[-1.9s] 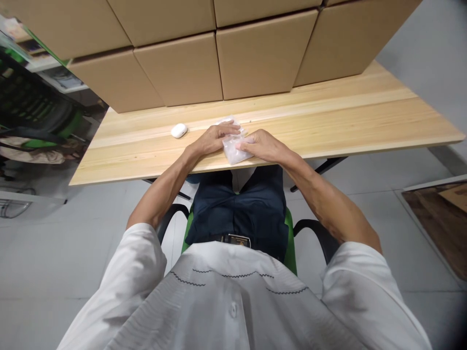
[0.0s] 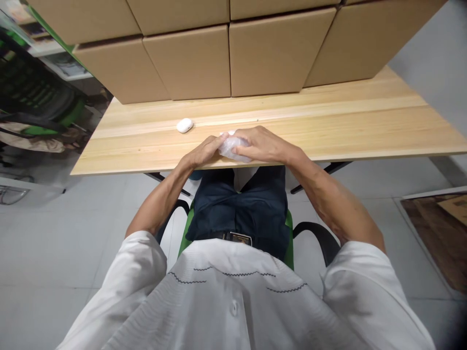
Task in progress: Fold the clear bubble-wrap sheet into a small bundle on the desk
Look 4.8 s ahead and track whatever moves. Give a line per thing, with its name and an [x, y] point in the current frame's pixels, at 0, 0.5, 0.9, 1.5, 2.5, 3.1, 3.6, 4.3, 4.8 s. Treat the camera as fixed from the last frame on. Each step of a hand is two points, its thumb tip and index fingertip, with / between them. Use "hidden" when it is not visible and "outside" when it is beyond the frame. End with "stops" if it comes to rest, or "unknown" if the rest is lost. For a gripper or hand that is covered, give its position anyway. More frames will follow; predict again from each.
clear bubble-wrap sheet: [234, 147] [235, 142] [234, 143] [231, 143] [229, 141] stops
left hand: [230, 133]/[221, 153] [234, 140]/[221, 151] [228, 134]/[221, 136] [225, 126]/[216, 141] [228, 148]/[226, 133] [227, 143]/[224, 130] [225, 138]/[224, 129] [224, 136]/[220, 130] [225, 137]/[220, 134]
right hand: [234, 150]/[233, 151] [224, 137]/[235, 136] [224, 136]/[234, 137] [226, 120]/[228, 132] [224, 120]/[225, 128] [227, 129]/[227, 134] [230, 127]/[229, 130] [233, 118]/[230, 127] [237, 131]/[233, 135]

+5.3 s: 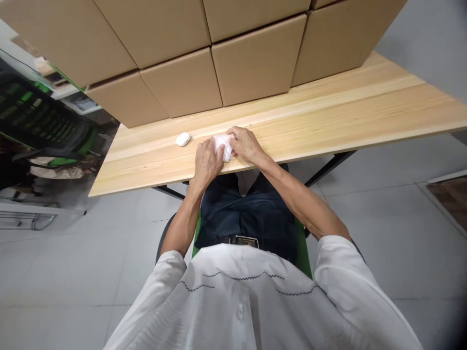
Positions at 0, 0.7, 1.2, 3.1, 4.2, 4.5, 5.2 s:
left hand: [223, 146]/[219, 143] [230, 147]/[219, 145] [229, 149]/[217, 143] [220, 153]/[208, 132] [223, 152]/[217, 138] [205, 145]/[201, 135] [193, 137]/[193, 137]
right hand: [231, 142]/[222, 138] [232, 147]/[224, 145] [222, 139]/[215, 133] [210, 144]/[210, 147] [224, 152]/[217, 141] [234, 140]/[227, 128] [234, 136]/[238, 117]

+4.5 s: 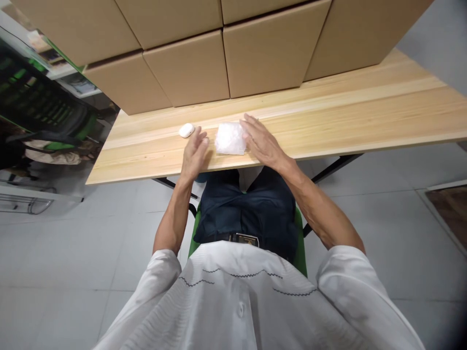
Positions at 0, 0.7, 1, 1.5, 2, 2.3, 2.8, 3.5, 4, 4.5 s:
clear bubble-wrap sheet: [231, 139] [231, 139] [226, 147] [235, 153] [235, 154] [230, 148] [245, 124] [253, 130] stops
left hand: [209, 137]/[205, 127] [198, 129]/[197, 129] [209, 130]/[213, 145] [232, 161]/[230, 140] [231, 140]/[231, 142] [219, 111]/[211, 131] [200, 108]/[198, 127] [210, 132]/[203, 135] [198, 130]/[187, 122] [227, 147]/[223, 152]
right hand: [241, 135]/[233, 121] [240, 130]/[245, 111] [237, 143]/[230, 144] [249, 171]/[243, 177] [239, 178]/[233, 162] [249, 166]/[242, 172] [319, 121]/[304, 121] [264, 146]/[267, 126] [274, 141]/[269, 133] [281, 141]/[273, 144]

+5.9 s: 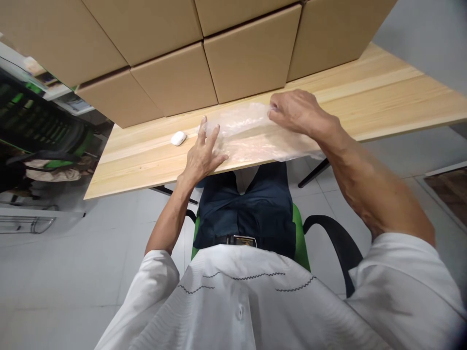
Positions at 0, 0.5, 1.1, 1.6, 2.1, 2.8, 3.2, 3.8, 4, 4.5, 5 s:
clear bubble-wrap sheet: [253, 134] [253, 126] [256, 125] [257, 131] [255, 131] [256, 132] stops
left hand: [231, 157]/[219, 126] [227, 157]/[216, 125] [224, 147]/[205, 118] [219, 109]/[212, 105] [211, 107]/[201, 91] [218, 157]/[213, 141] [226, 130]/[224, 118] [240, 134]/[235, 120] stops
right hand: [266, 111]/[270, 118] [257, 93]/[255, 78] [257, 141]/[253, 126] [262, 146]/[255, 131] [261, 146]/[253, 131] [276, 136]/[276, 119] [266, 122]/[267, 106] [264, 120]/[269, 109] [281, 110]/[289, 100] [237, 123]/[237, 114] [267, 108]/[271, 98]

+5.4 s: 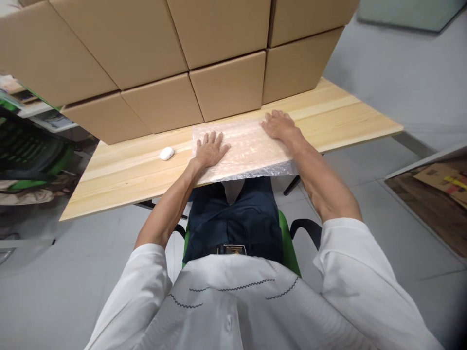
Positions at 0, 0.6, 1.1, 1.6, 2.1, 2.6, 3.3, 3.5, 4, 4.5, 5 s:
left hand: [227, 145]/[221, 135] [221, 141]/[213, 131] [219, 140]/[211, 130] [230, 149]/[229, 135] [230, 147]/[228, 137] [230, 142]/[232, 138] [227, 144]/[231, 138] [228, 146]/[231, 139] [220, 170]/[220, 148] [204, 181]/[210, 177] [191, 161]/[189, 167]
right hand: [260, 121]/[267, 113] [232, 149]/[232, 137] [260, 145]/[266, 130] [241, 159]/[236, 144] [238, 176]/[231, 166] [223, 197]/[211, 179] [202, 190]/[189, 176] [199, 197]/[186, 186] [274, 175]/[263, 161] [283, 165]/[266, 159] [280, 143]/[283, 150]

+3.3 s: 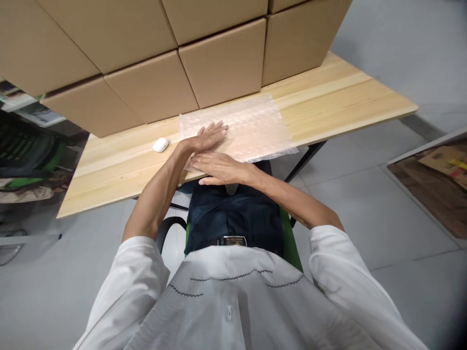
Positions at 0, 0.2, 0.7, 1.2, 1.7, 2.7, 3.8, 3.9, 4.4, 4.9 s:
left hand: [225, 133]/[228, 127] [226, 135]/[229, 127] [218, 160]/[217, 137] [202, 173]/[208, 169] [187, 153]/[185, 159] [181, 157]/[186, 157] [222, 159]/[221, 145] [217, 152]/[217, 138] [208, 148]/[206, 148] [199, 148]/[199, 144]
right hand: [200, 183]/[186, 168] [198, 189]/[183, 178] [275, 164]/[262, 149] [284, 153]/[266, 147] [280, 130]/[284, 137] [270, 124]/[273, 129] [278, 141]/[280, 145] [279, 139]/[278, 144] [283, 129]/[282, 136] [282, 133]/[281, 137]

